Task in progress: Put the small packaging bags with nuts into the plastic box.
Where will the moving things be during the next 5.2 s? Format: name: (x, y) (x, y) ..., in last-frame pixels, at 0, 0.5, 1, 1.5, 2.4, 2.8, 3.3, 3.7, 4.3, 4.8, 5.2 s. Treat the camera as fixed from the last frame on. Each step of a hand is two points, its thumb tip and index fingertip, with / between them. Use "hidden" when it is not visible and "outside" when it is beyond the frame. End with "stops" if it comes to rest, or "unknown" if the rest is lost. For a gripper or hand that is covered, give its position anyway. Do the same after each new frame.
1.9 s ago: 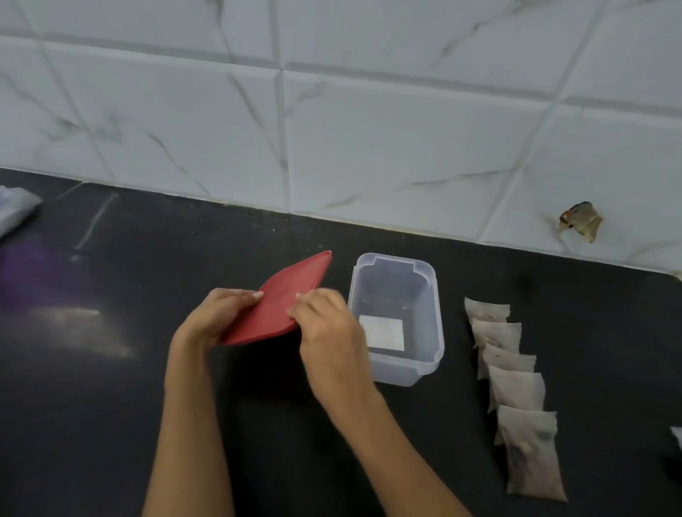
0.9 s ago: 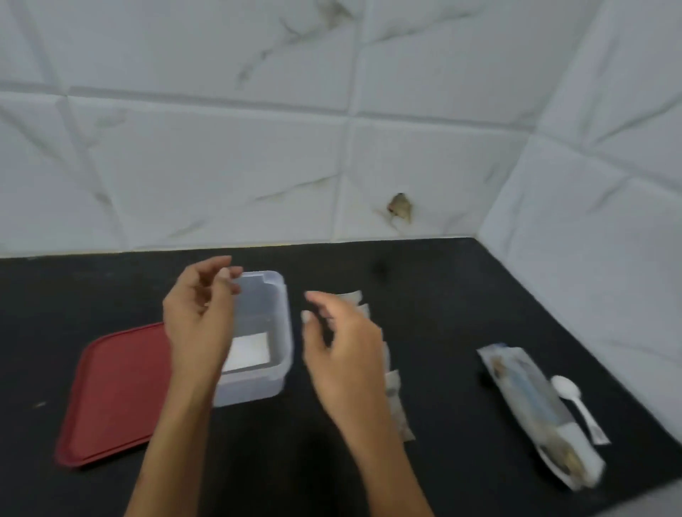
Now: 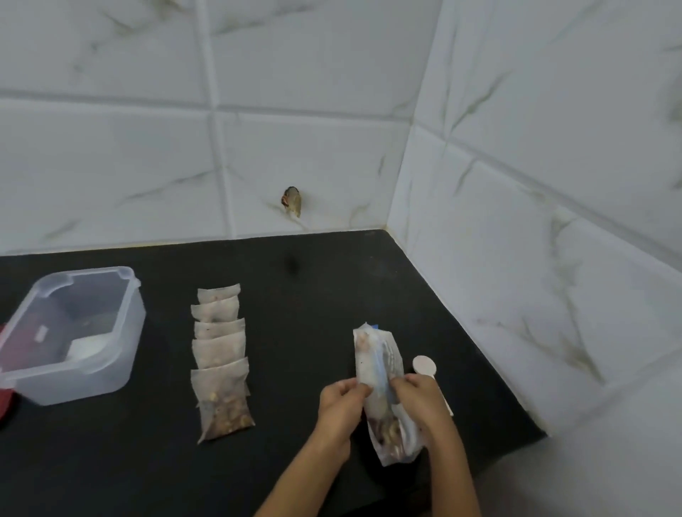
large zip bag of nuts with blue strip: (384, 394) (170, 313) (55, 315) (41, 329) (73, 340) stops
pair of small nut sachets: (222, 388) (222, 388) (222, 388) (222, 388) (222, 388) (222, 388) (222, 390) (224, 372) (143, 337) (76, 299) (83, 301)
left hand: (367, 390)/(375, 388) (159, 311)/(142, 302) (40, 305)/(42, 311) (42, 290)/(55, 267) (70, 333)/(93, 312) (156, 329)/(160, 320) (199, 374)/(199, 373) (202, 347)/(199, 353) (112, 317)/(116, 319) (49, 258)/(39, 289) (72, 246)/(94, 281)
right hand: (394, 381)/(390, 392) (196, 290)/(205, 283) (80, 298)/(85, 296) (68, 294)/(73, 301) (78, 325)/(81, 315) (202, 330)/(212, 318) (236, 369)/(235, 378) (236, 344)/(238, 350) (148, 308)/(150, 311) (74, 291)/(91, 288) (60, 303)/(73, 311)

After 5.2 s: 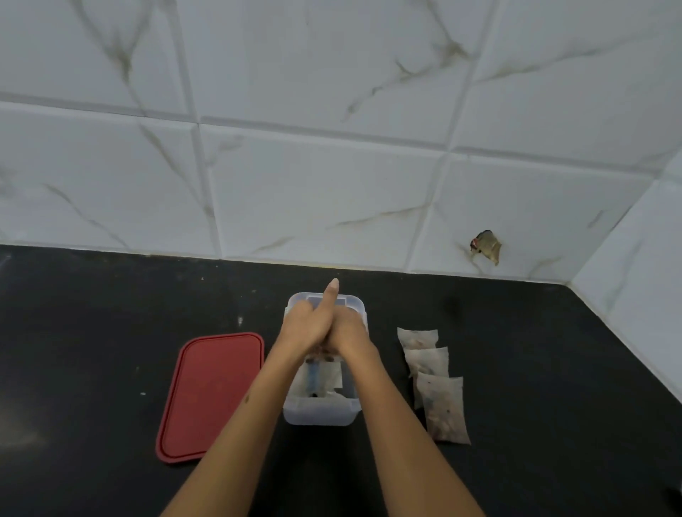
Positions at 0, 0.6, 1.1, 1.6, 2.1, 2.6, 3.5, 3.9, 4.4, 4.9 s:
pair of small nut sachets: (438, 394) (438, 394) (450, 403) (446, 383) (438, 390) (402, 341) (320, 366) (335, 368) (317, 377) (317, 377)
small nut sachet: (418, 339) (418, 339) (418, 339) (418, 339) (418, 339) (418, 339) (418, 339) (418, 339) (425, 348) (434, 327)
left hand: (334, 279)/(325, 309) (426, 356)/(426, 350) (425, 382)/(430, 391) (418, 359)/(426, 367) (416, 363)/(422, 370) (377, 305)/(379, 314) (309, 370)/(309, 352) (325, 349)/(328, 332) (423, 331)/(427, 339) (430, 303)/(439, 335)
right hand: (310, 330)/(313, 338) (469, 357)/(468, 343) (465, 387)/(463, 389) (458, 356)/(453, 355) (452, 366)/(446, 368) (416, 315)/(415, 317) (321, 382)/(317, 350) (355, 340)/(353, 310) (443, 339)/(450, 342) (447, 329)/(450, 324)

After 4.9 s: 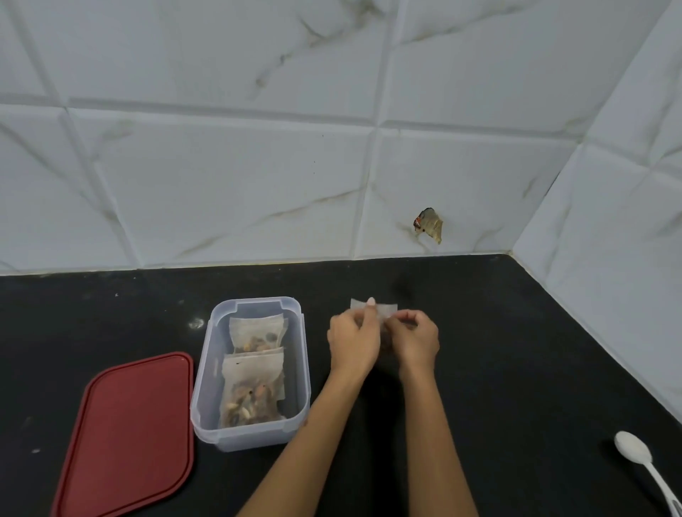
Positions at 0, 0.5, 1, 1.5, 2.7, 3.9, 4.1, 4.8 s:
red plastic lid: (128, 435) (128, 435) (128, 435) (128, 435) (132, 431) (270, 327) (295, 341) (272, 358)
small nut sachet: (378, 320) (271, 334) (260, 351) (261, 351) (264, 358) hidden hidden hidden
left hand: (369, 296)/(381, 330) (258, 278)/(256, 335) (240, 301)/(250, 357) (242, 301)/(248, 349) (106, 364)/(77, 412) (261, 320)/(233, 286) (251, 324)/(227, 295) (225, 337)/(219, 316)
right hand: (392, 319)/(394, 314) (263, 328)/(280, 305) (257, 355)/(255, 351) (253, 358)/(254, 358) (135, 434)/(177, 387) (300, 287)/(240, 304) (334, 313)/(313, 312) (311, 347)/(318, 326)

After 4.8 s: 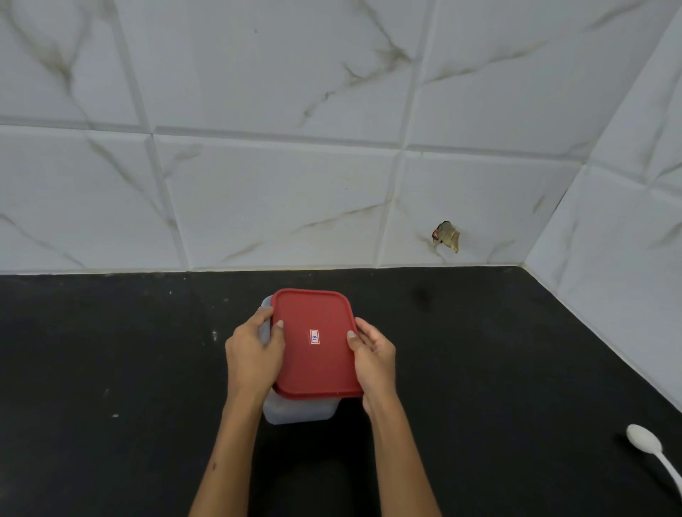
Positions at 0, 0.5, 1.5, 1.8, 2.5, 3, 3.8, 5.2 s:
red plastic lid: (315, 342) (300, 343) (333, 354) stops
left hand: (279, 320)/(272, 304) (260, 329)/(252, 309) (294, 342)/(286, 319) (293, 343)/(285, 319) (295, 341)/(280, 325) (291, 282)/(282, 298) (297, 290)/(284, 281) (309, 279)/(312, 294)
right hand: (349, 334)/(353, 318) (334, 329)/(343, 311) (372, 339)/(378, 321) (369, 342)/(376, 323) (364, 345)/(373, 327) (357, 288)/(364, 309) (347, 292)/(352, 313) (350, 290)/(358, 282)

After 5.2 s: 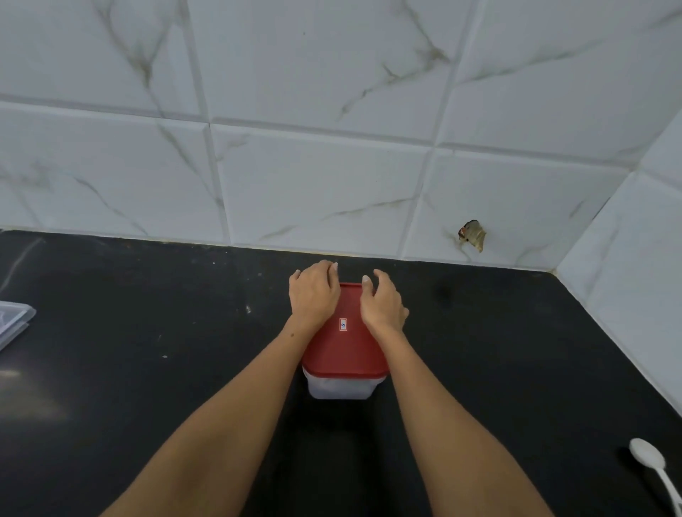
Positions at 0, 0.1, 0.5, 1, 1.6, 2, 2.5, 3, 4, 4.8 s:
red plastic lid: (344, 329) (344, 329) (344, 328) (344, 328) (343, 327) (343, 328) (342, 331) (342, 330) (372, 344) (393, 352)
clear plastic box: (343, 384) (343, 384) (343, 384) (343, 384) (341, 383) (340, 384) (338, 387) (338, 386) (369, 405) (400, 414)
left hand: (331, 261)/(333, 275) (334, 273)/(328, 267) (337, 310)/(317, 289) (337, 307)/(317, 290) (310, 297)/(317, 309) (310, 294)/(312, 307) (317, 275)/(326, 286) (304, 284)/(325, 308) (335, 336)/(336, 324) (365, 336)/(348, 319)
right hand: (367, 276)/(376, 270) (365, 286)/(375, 278) (350, 313)/(373, 294) (353, 314)/(376, 291) (380, 311)/(363, 325) (379, 313)/(370, 326) (373, 286)/(363, 304) (375, 284)/(368, 301) (417, 351)/(410, 337) (438, 349)/(441, 336)

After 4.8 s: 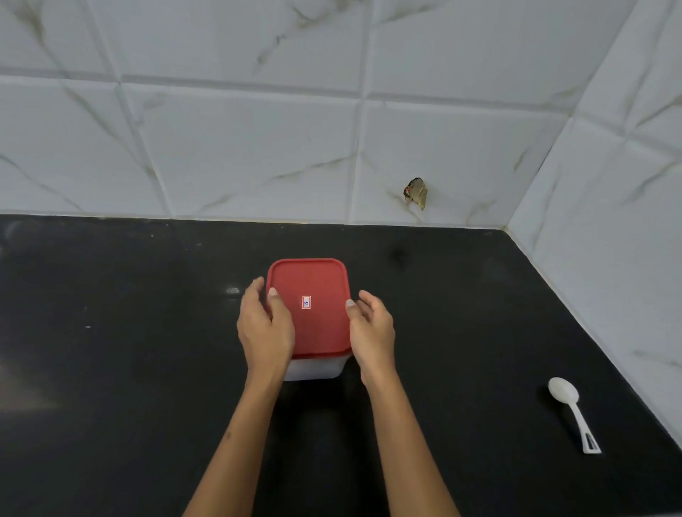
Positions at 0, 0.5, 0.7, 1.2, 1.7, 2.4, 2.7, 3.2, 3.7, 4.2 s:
white plastic spoon: (574, 410) (574, 410) (574, 410) (574, 410) (577, 413) (487, 346) (426, 325) (376, 329) (369, 331) (369, 331)
left hand: (268, 288)/(257, 274) (459, 317)/(453, 304) (546, 352)/(543, 351) (565, 385)/(575, 405) (569, 386)/(600, 418) (477, 329)/(494, 342) (418, 316)/(433, 322) (379, 342)/(372, 325) stops
right hand: (349, 300)/(360, 289) (497, 320)/(491, 309) (564, 349)/(556, 337) (608, 420)/(598, 403) (590, 428)/(585, 409) (492, 362)/(491, 345) (430, 341)/(429, 324) (380, 350)/(379, 335) (376, 350)/(371, 337) (378, 349)/(374, 339)

